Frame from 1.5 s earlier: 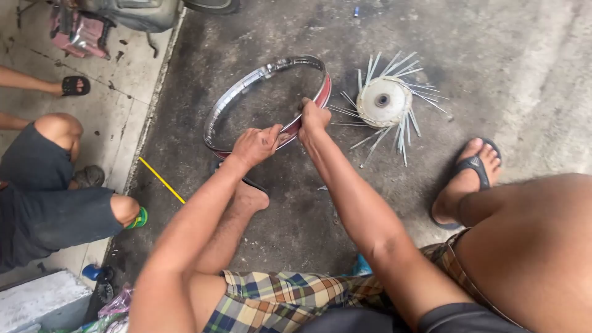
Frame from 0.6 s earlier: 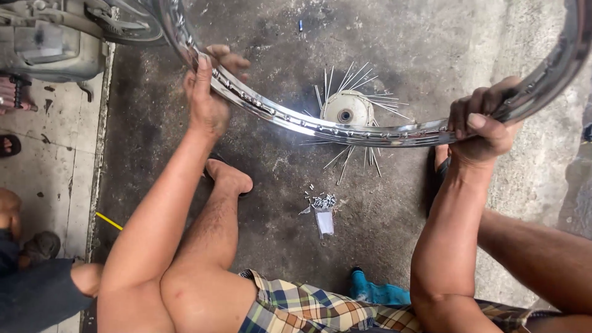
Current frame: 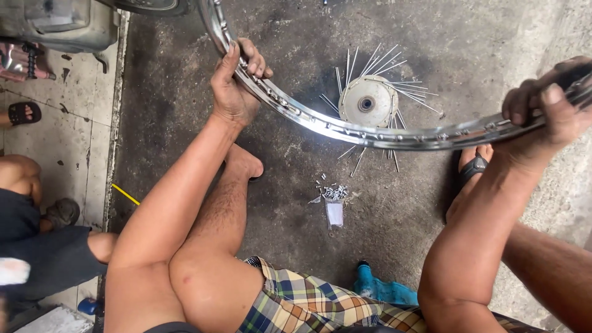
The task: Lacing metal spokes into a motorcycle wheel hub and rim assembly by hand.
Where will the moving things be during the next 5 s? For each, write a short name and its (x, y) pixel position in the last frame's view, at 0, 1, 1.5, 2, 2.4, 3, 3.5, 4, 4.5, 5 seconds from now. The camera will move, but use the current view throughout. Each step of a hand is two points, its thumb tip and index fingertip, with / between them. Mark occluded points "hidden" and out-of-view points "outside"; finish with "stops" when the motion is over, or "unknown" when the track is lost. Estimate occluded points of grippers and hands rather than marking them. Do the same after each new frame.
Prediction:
chrome wheel rim: (407, 28) (365, 102) stops
left hand: (232, 46)/(248, 53) (281, 107)/(281, 115) (288, 101)/(285, 107) (296, 111)/(285, 120) (334, 115)/(334, 109) (339, 111)/(341, 113) (339, 104)/(337, 110) (337, 123)/(345, 126) (340, 129)/(339, 119) (344, 126)/(340, 126)
right hand: (551, 90)/(567, 70) (436, 88)/(438, 77) (435, 71)/(436, 62) (432, 63)/(439, 51) (356, 127)/(360, 134) (367, 121)/(363, 130) (365, 124)/(360, 130) (362, 124)/(359, 122) (359, 130)/(357, 125) (357, 133)/(353, 127)

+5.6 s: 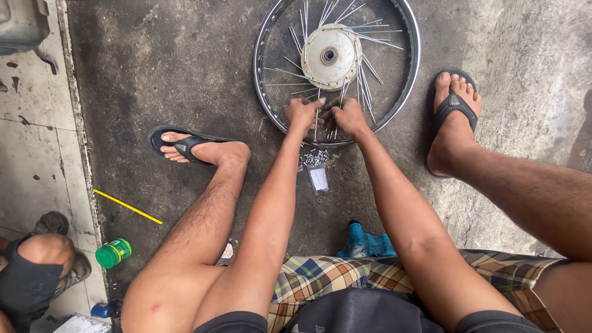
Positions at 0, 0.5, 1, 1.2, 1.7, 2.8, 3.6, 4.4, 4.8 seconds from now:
left hand: (319, 102)/(312, 107) (325, 102)/(321, 110) (330, 126)/(330, 112) (333, 133)/(331, 117) (328, 130)/(330, 123) (332, 120)/(330, 113) (331, 130)/(328, 122) (331, 127)/(334, 120) (331, 124)/(333, 119)
right hand: (332, 111)/(325, 109) (330, 112)/(327, 110) (323, 112)/(323, 108) (322, 112)/(325, 108) (327, 113)/(332, 112) (338, 115)/(344, 116) (317, 162)/(315, 156) (340, 145)/(344, 146) (341, 144)/(345, 145)

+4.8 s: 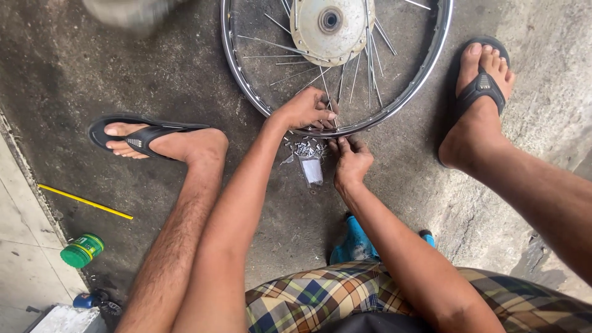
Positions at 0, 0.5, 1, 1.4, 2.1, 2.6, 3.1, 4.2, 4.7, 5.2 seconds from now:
chrome wheel rim: (337, 24) (331, 28) (328, 32) (327, 29) (329, 24) (331, 21) (337, 20) (338, 26) stops
metal spoke: (327, 95) (323, 92) (318, 90) (318, 89) (320, 90) (323, 91) (327, 92) (329, 101) (330, 101) (341, 100)
left hand: (332, 116)/(333, 106) (330, 115)/(332, 110) (325, 116)/(326, 113) (325, 117)/(325, 114) (327, 122)/(326, 117) (329, 126)/(334, 113) (334, 123)/(335, 112) (336, 125)/(333, 112) (339, 127)/(337, 108) (338, 108)/(335, 103)
right hand: (342, 138)/(346, 136) (333, 140)/(336, 140) (332, 134)/(341, 133) (332, 132)/(343, 130) (336, 132)/(345, 129) (337, 131)/(346, 129) (337, 136)/(339, 132) (342, 137)/(342, 135) (342, 135)/(342, 133) (317, 160)/(319, 149)

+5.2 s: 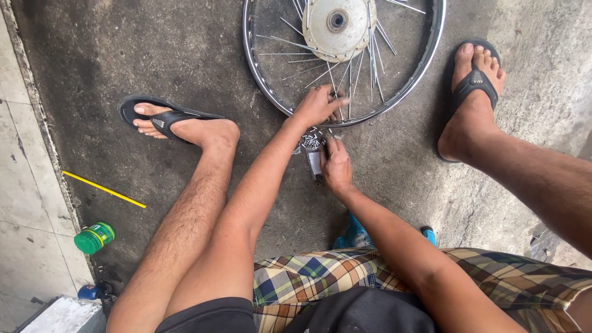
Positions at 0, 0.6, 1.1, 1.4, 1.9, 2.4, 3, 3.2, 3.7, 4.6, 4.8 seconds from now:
chrome wheel rim: (344, 28) (344, 28) (344, 28) (353, 27) (353, 20) stops
small metal spoke nipple: hidden hidden hidden hidden (341, 126) (339, 120) (337, 114) (336, 114) (337, 114) hidden hidden
left hand: (343, 100)/(340, 96) (334, 104)/(332, 101) (337, 104)/(339, 94) (343, 104)/(343, 97) (341, 102)/(340, 98) (341, 107)/(340, 101) (339, 106)/(339, 101) (339, 107)/(339, 101) (340, 108)/(338, 102) (336, 112)/(332, 110) (335, 113)/(333, 110)
right hand: (322, 148)/(325, 138) (334, 143)/(339, 136) (341, 132)/(341, 131) (355, 128)/(356, 127) (346, 128)/(353, 124) (343, 122)/(354, 122) (338, 121)/(349, 122) (337, 120)/(348, 122) (337, 119)/(348, 120) (343, 122)/(348, 123) (343, 123)/(347, 124)

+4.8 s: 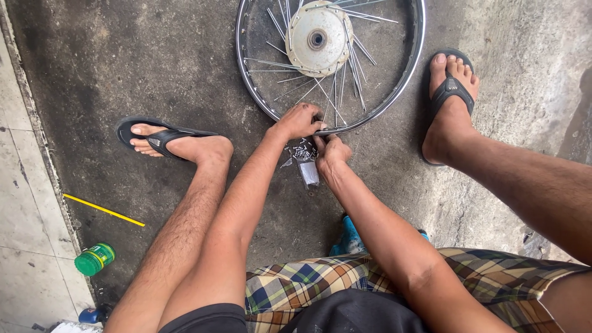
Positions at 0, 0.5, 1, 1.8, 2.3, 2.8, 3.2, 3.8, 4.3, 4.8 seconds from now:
left hand: (319, 126)/(317, 123) (320, 126)/(318, 124) (322, 125)/(318, 121) (321, 126)/(318, 123) (322, 128)/(319, 125) (304, 84)/(300, 76) (312, 93)/(308, 90) (306, 94)/(308, 94) (322, 95)/(319, 96) (333, 109)/(325, 102)

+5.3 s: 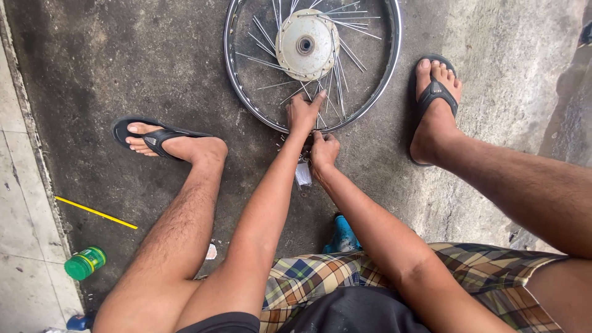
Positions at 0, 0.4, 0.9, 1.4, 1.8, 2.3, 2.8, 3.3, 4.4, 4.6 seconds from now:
chrome wheel rim: (312, 46) (293, 53) stops
left hand: (319, 93)/(311, 103) (315, 104)/(314, 105) (313, 103)/(311, 100) (304, 108)/(305, 96) (315, 115)/(313, 116) (326, 110)/(323, 109) (333, 104)/(327, 102) (342, 107)/(338, 107) (342, 105)/(341, 102) (341, 103)/(340, 102)
right hand: (310, 133)/(310, 137) (331, 93)/(334, 89) (318, 91)/(321, 91) (314, 102)/(317, 96) (321, 108)/(316, 100) (328, 104)/(326, 100) (313, 150)/(311, 146) (307, 159)/(307, 153) (303, 161)/(303, 154) (304, 156)/(307, 150)

